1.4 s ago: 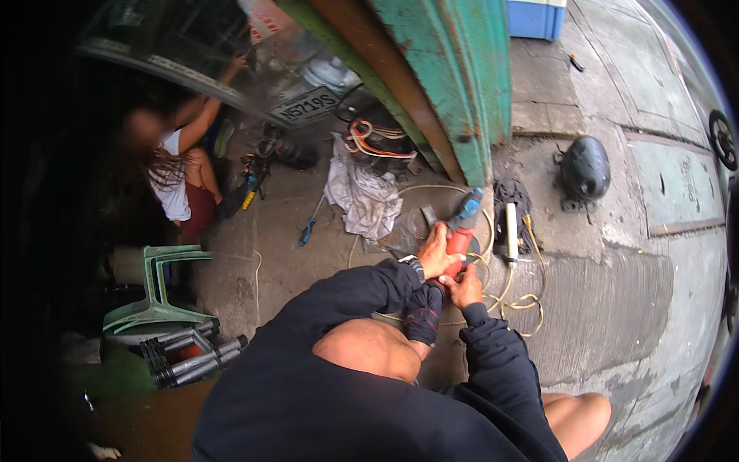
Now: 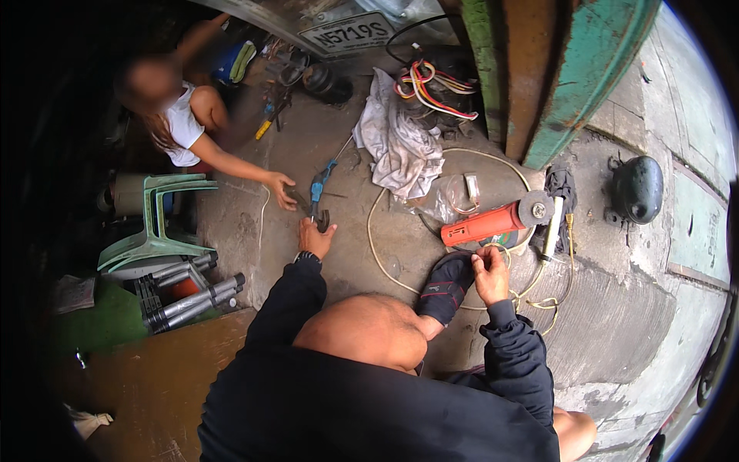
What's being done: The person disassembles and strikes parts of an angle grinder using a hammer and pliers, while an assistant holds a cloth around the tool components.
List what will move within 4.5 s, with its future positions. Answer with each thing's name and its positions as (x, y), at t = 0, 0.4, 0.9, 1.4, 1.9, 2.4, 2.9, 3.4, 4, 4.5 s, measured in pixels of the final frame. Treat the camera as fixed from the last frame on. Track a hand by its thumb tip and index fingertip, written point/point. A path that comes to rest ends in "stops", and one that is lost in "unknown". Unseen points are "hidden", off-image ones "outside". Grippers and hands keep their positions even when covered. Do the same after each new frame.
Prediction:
claw hammer: (322, 223) (318, 216) (311, 216) (401, 230) (499, 249) (524, 278) (554, 290) (543, 281) (547, 249) (569, 297)
thin metal punch with yellow end: (333, 195) (333, 195) (333, 195) (333, 195) (329, 194) (338, 189) (576, 170) (504, 199) (525, 184) (583, 176)
left hand: (335, 227)/(313, 223) (332, 221)/(315, 218) (329, 232)/(321, 219) (388, 202)/(396, 202) (338, 204)/(341, 193) (345, 195)/(344, 188) (572, 180)/(582, 177) (511, 218)/(508, 203) (525, 190)/(532, 182) (578, 182)/(587, 180)
right hand: (477, 256)/(481, 256) (482, 258)/(485, 257) (492, 257)/(496, 254) (390, 253)/(403, 217) (481, 250)/(480, 249) (513, 276)/(521, 271) (562, 274)/(560, 266) (538, 261)/(547, 262) (539, 231)/(550, 227) (572, 282)/(572, 281)

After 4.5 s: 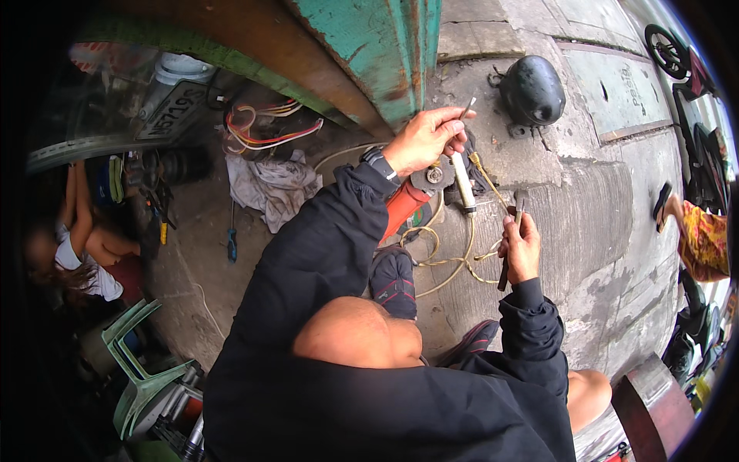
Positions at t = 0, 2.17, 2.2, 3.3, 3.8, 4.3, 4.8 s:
claw hammer: (513, 234) (536, 211) (537, 207) (609, 155) (561, 195) (555, 174) (581, 195)
thin metal punch with yellow end: (462, 115) (466, 150) (467, 148) (462, 144) (471, 146) (469, 136) (463, 136)
left hand: (459, 125)/(468, 116) (465, 147)/(463, 146) (465, 148)/(463, 146) (464, 147)/(462, 144) (471, 149)/(470, 144) (466, 145)/(465, 140) (464, 138)/(465, 136)
right hand: (508, 219)/(507, 217) (534, 204)/(528, 203) (536, 200)/(529, 201) (611, 142)/(596, 139) (562, 182)/(551, 179) (547, 160)/(544, 170) (584, 184)/(575, 178)

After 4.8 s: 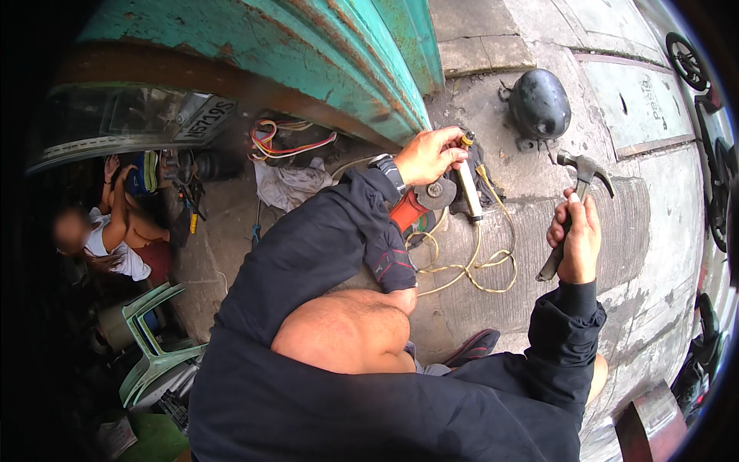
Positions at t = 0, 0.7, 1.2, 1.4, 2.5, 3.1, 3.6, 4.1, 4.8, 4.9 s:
claw hammer: (573, 208) (534, 190) (558, 174) (574, 154) (562, 191) (575, 122) (557, 189) (555, 134) (502, 236) (470, 262)
thin metal punch with yellow end: (457, 150) (457, 156) (458, 156) (461, 160) (454, 158) (445, 154) (446, 151) (445, 151) (423, 152) (407, 166)
left hand: (462, 152)/(464, 150) (462, 161)/(463, 157) (463, 159)/(464, 154) (464, 162)/(466, 157) (460, 159)/(462, 156) (450, 158)/(453, 154) (451, 153)/(454, 151) (449, 154)/(451, 155) (422, 160)/(425, 152) (406, 173)/(407, 164)
right hand: (575, 197)/(568, 191) (524, 194)/(519, 200) (557, 164)/(546, 165) (575, 141)/(560, 140) (561, 179)/(551, 183) (566, 111)/(562, 122) (555, 180)/(546, 179) (540, 130)/(541, 143) (491, 241)/(498, 242) (466, 264)/(475, 263)

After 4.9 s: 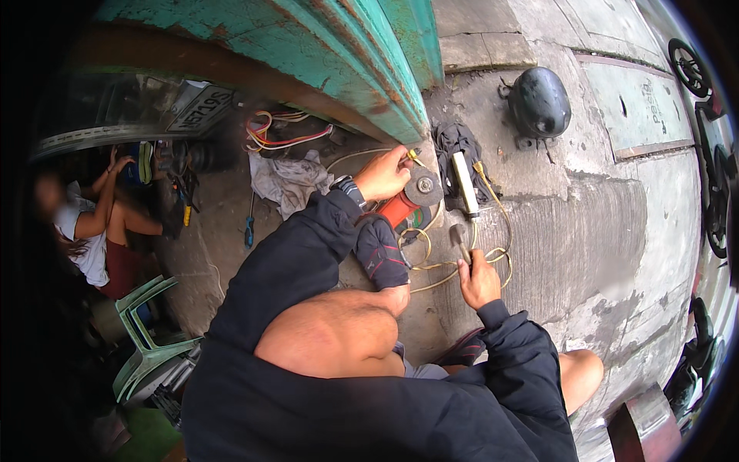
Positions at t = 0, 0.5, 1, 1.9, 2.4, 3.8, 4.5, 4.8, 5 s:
red angle grinder: (403, 203) (403, 203) (419, 203) (495, 194) (632, 257) (586, 242) (587, 250) stops
claw hammer: (466, 259) (448, 264) (448, 264) (460, 266) stops
thin metal punch with yellow end: (405, 159) (378, 166) stops
left hand: (404, 167)/(406, 158) (382, 171)/(379, 162) (413, 215)/(402, 178) (446, 186)/(426, 137) (496, 206)/(474, 136) (501, 227)/(472, 154) (500, 231)/(473, 158) stops
right hand: (462, 261)/(472, 260) (449, 276)/(456, 263) (448, 280)/(456, 266) (487, 240)/(494, 233) (522, 213)/(532, 199) (531, 207)/(530, 206) (531, 211)/(529, 211) stops

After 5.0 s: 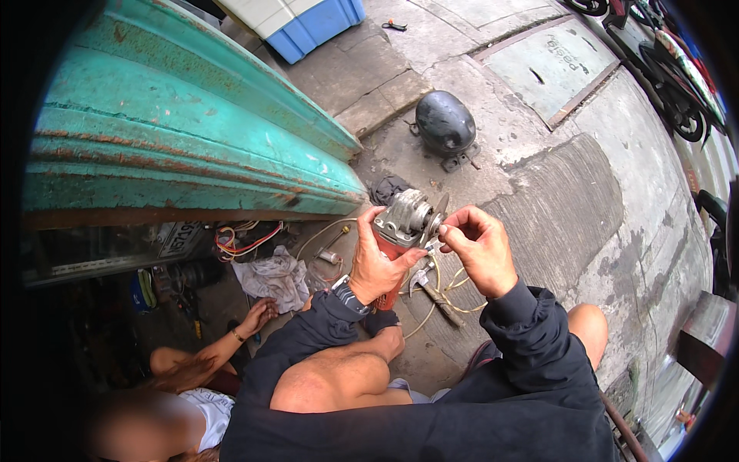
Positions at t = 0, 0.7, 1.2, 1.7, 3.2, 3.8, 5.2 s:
red angle grinder: (397, 243) (379, 236) (395, 247) (325, 365) (296, 309) (304, 307) (314, 301)
left hand: (428, 256)/(381, 207) (418, 253)/(377, 209) (420, 255)/(382, 209) (358, 259)/(371, 241) (376, 289)/(362, 257) (369, 257)/(368, 258) (333, 240)/(331, 230)
right hand: (444, 229)/(444, 230) (440, 226)/(439, 230) (443, 228)/(439, 233) (393, 251)/(396, 253) (374, 239)/(377, 232) (392, 254)/(396, 254) (441, 308)/(447, 293)

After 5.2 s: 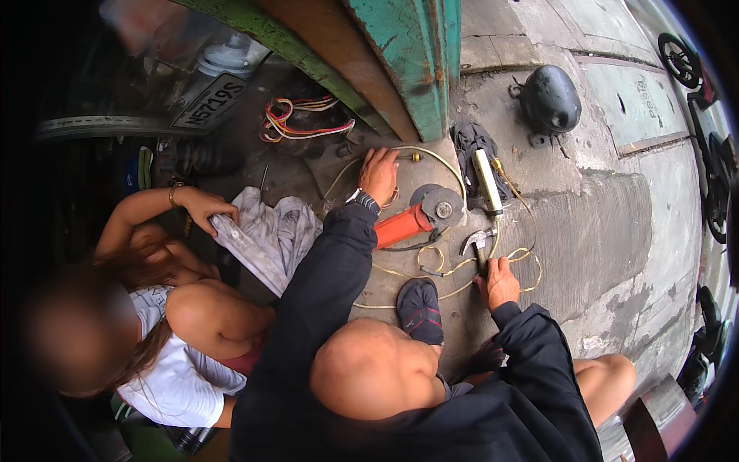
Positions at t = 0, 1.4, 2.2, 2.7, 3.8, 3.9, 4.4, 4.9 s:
claw hammer: (484, 263) (522, 254) (554, 234) (544, 236) (550, 242) (576, 239) (618, 236) (554, 236)
thin metal punch with yellow end: (403, 157) (464, 167) (482, 190) (489, 197) (493, 204) (486, 202) stops
left hand: (394, 164)/(397, 153) (463, 174)/(468, 171) (478, 193)/(484, 194) (480, 201)/(487, 200) stops
right hand: (479, 280)/(492, 266) (515, 255)/(517, 244) (551, 233)/(550, 222) (541, 232)/(540, 218) (551, 236)/(550, 228) (575, 229)/(570, 224) (617, 227)/(613, 221) (548, 231)/(546, 228)

